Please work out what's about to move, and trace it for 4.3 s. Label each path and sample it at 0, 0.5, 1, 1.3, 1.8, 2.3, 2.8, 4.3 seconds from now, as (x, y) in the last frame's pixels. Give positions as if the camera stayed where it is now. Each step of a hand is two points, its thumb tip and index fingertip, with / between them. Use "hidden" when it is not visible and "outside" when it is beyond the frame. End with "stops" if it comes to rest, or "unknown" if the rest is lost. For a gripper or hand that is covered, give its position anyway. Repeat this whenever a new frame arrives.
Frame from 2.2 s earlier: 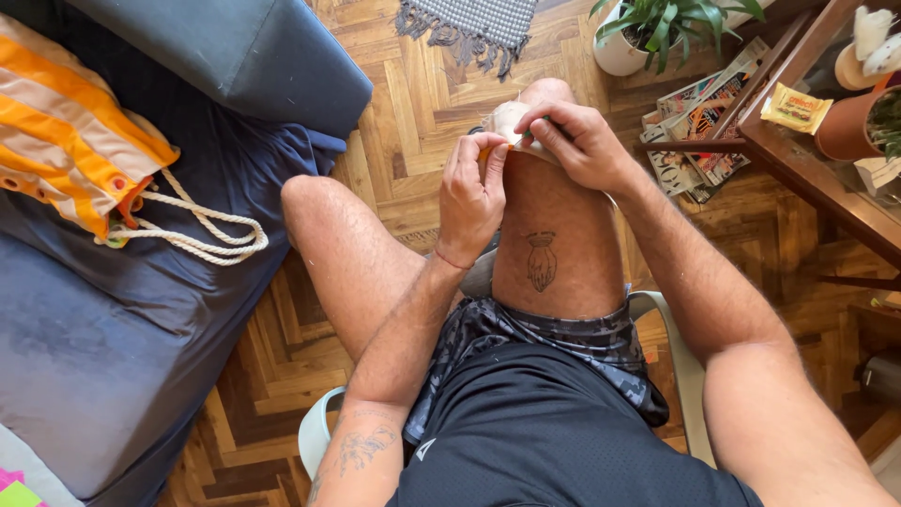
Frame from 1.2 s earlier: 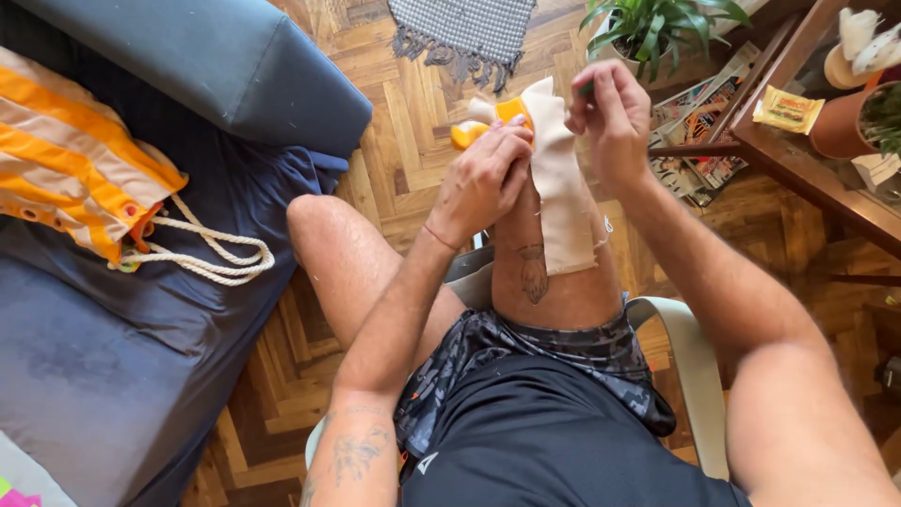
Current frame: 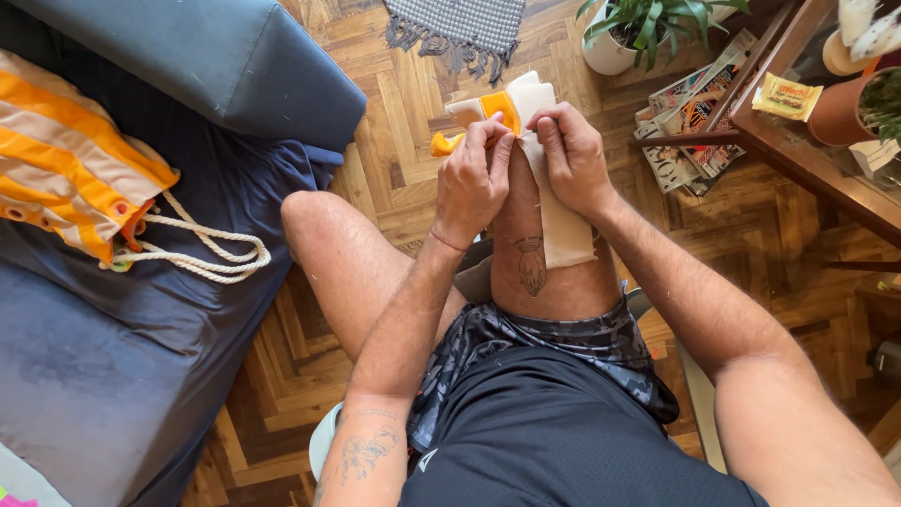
right hand: (545, 117)/(529, 123) (547, 128)/(529, 128) (538, 131)/(522, 132) (553, 129)/(534, 130) (542, 130)/(525, 127) (561, 106)/(543, 116) (551, 121)/(532, 129) (540, 149)/(545, 140)

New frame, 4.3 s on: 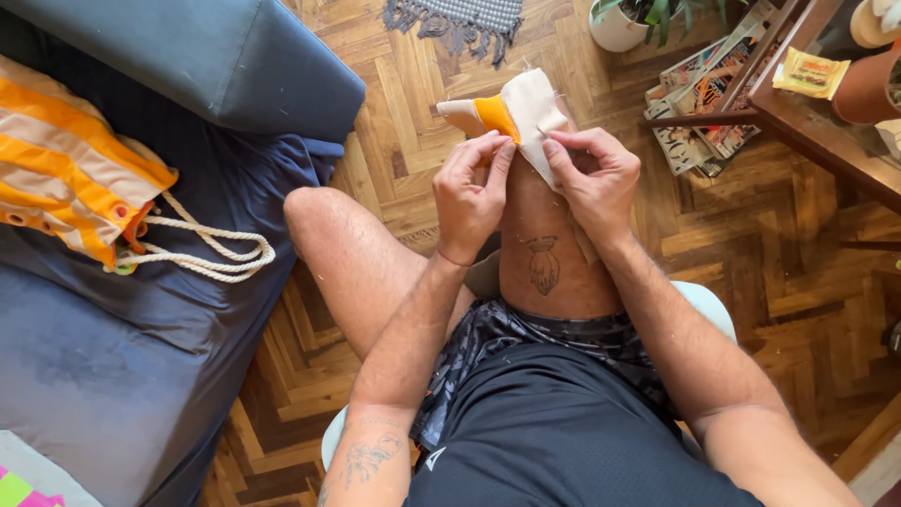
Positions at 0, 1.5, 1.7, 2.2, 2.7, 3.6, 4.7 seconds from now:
cream and orange fabric piece: (522, 121) (518, 128) (526, 123) (522, 120) (527, 114) (512, 105) (504, 113)
green-handled seam ripper: hidden hidden hidden (566, 94) (555, 85) (544, 79) (533, 92)
left hand: (510, 147)/(509, 141) (502, 143)/(499, 136) (511, 130)/(510, 126) (510, 137)/(511, 130) (513, 122)/(517, 115) (496, 106)/(498, 102) (487, 106)/(489, 105)
right hand: (550, 142)/(556, 133) (533, 157)/(541, 159) (556, 145)/(557, 140) (556, 93)/(552, 87) (559, 76)/(545, 85) (532, 81)/(527, 91) (514, 97)/(516, 101)

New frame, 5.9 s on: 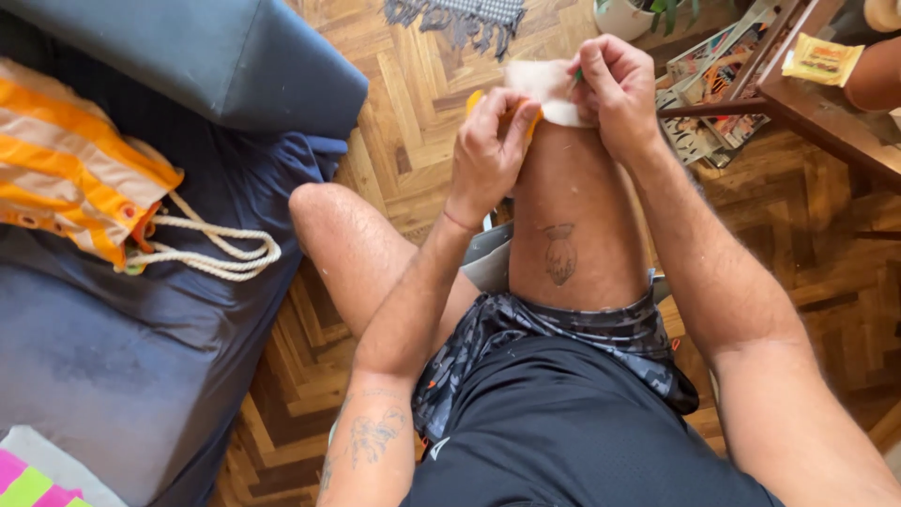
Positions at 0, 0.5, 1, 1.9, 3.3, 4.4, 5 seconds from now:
cream and orange fabric piece: (539, 101) (520, 120) (518, 119) (516, 120) (505, 116) (504, 120) (516, 125)
green-handled seam ripper: (576, 79) (564, 78) (556, 97) (555, 96) (541, 98) (540, 102) (558, 90)
left hand: (534, 108)/(525, 113) (503, 114)/(504, 114) (502, 111)/(507, 108) (529, 138)/(511, 136) (511, 125)/(490, 118) (504, 126)/(483, 121) (515, 130)/(502, 117)
right hand: (585, 45)/(574, 72) (552, 79)/(549, 92) (537, 95)/(539, 108) (536, 88)/(539, 109) (526, 103)/(529, 100) (520, 107)/(525, 102) (556, 86)/(551, 85)

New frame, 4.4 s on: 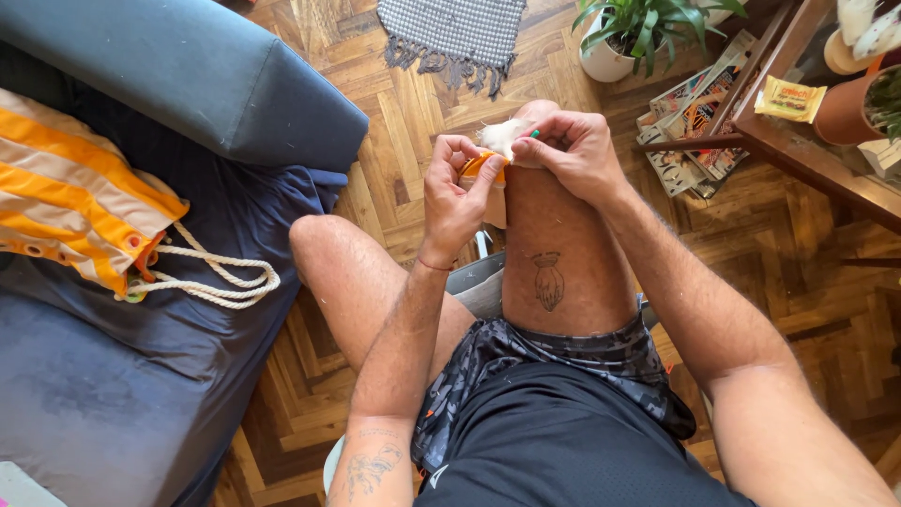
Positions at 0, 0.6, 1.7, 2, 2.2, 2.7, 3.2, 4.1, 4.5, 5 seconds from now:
cream and orange fabric piece: (497, 154) (508, 158) (502, 160) (503, 157) (501, 159) (506, 161) (506, 157) (501, 155) (509, 155) (603, 221)
green-handled seam ripper: (531, 137) (547, 126) (531, 134) (521, 148) (525, 147) (532, 147) (530, 151) (534, 142) (535, 138) (677, 167)
left hand: (498, 158)/(478, 154) (507, 162)/(496, 151) (501, 165)/(486, 160) (500, 166)/(486, 162) (500, 167)/(486, 163) (498, 168)/(486, 165) (498, 166)/(484, 164) (499, 169)/(485, 170) (514, 168)/(501, 161) (608, 199)/(618, 188)
right hand: (512, 141)/(517, 137) (545, 122)/(540, 122) (520, 143)/(516, 126) (520, 144)/(519, 131) (517, 151)/(514, 139) (532, 131)/(524, 113) (527, 144)/(537, 145) (510, 157)/(517, 151) (533, 121)/(536, 126) (723, 130)/(710, 159)

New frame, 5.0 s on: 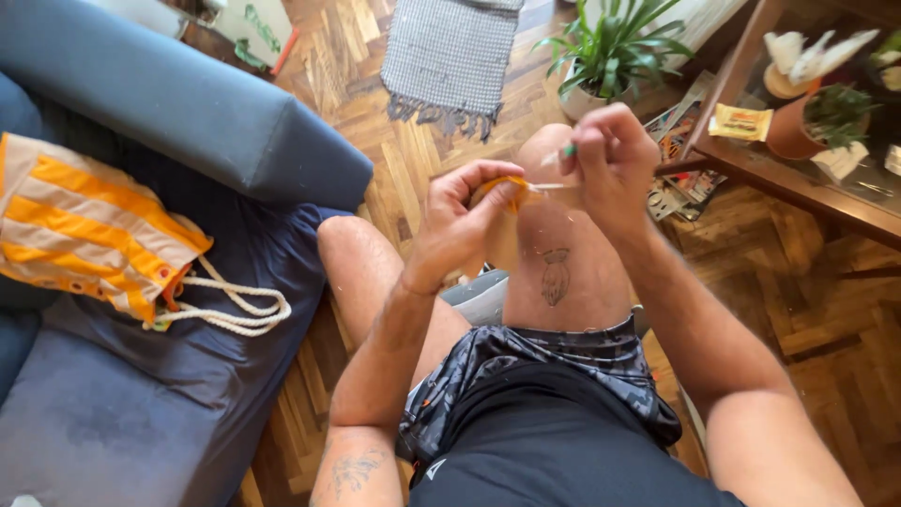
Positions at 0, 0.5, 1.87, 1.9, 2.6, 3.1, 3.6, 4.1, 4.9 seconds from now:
cream and orange fabric piece: (518, 204) (736, 360) (771, 366) (769, 368) (810, 372) (785, 354) (753, 348) (770, 347) (762, 343)
green-handled seam ripper: (562, 154) (880, 352) hidden hidden hidden outside (865, 362) (863, 359) (848, 350)
left hand: (515, 185)/(522, 177) (731, 326)/(757, 318) (785, 327)/(784, 304) (785, 328)/(783, 304) (807, 347)/(798, 333) (788, 323)/(776, 306) (756, 308)/(739, 288) (783, 317)/(755, 291) (772, 314)/(743, 292)
right hand: (583, 121)/(583, 144) outside (790, 363)/(869, 311) (783, 363)/(864, 308) (882, 258)/outside outside (845, 356)/(832, 348) (827, 347)/(826, 345) (813, 340)/(808, 336)

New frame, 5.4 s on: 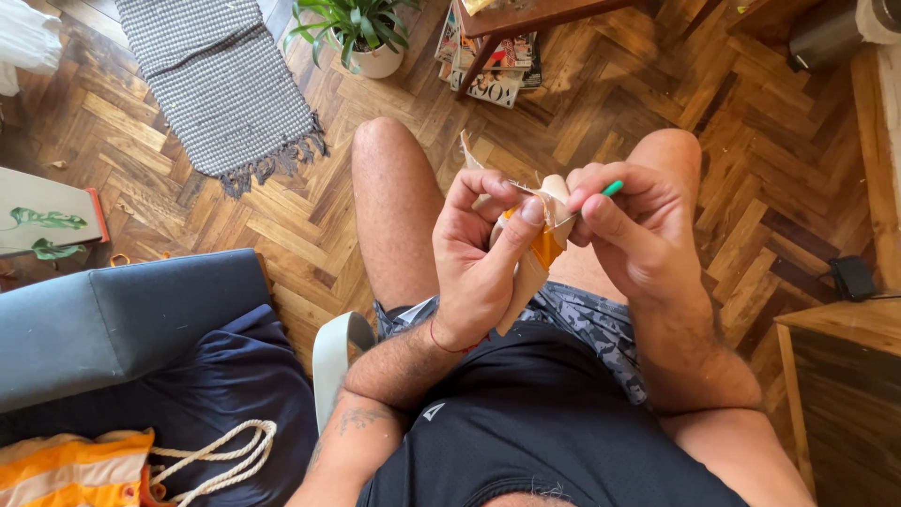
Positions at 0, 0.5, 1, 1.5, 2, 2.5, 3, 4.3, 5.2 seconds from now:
cream and orange fabric piece: (549, 234) (527, 206) (527, 204) (533, 218) (535, 219) (524, 194) (521, 195) (530, 201) (524, 214)
green-handled seam ripper: (600, 197) (615, 191) (593, 163) (589, 176) (587, 171) (597, 160) (564, 189) stops
left hand: (530, 208)/(507, 196) (502, 178)/(485, 169) (513, 192)/(478, 164) (518, 201)/(482, 179) (521, 203)/(484, 182) (511, 191)/(477, 172) (511, 197)/(473, 168) (515, 200)/(478, 175) (514, 190)/(477, 180)
right hand: (585, 206)/(576, 208) (612, 193)/(588, 211) (618, 148)/(585, 161) (602, 164)/(579, 174) (582, 165)/(567, 177) (591, 169)/(605, 153) (565, 194)/(582, 183) (568, 203)/(576, 192) (561, 187)/(569, 183)

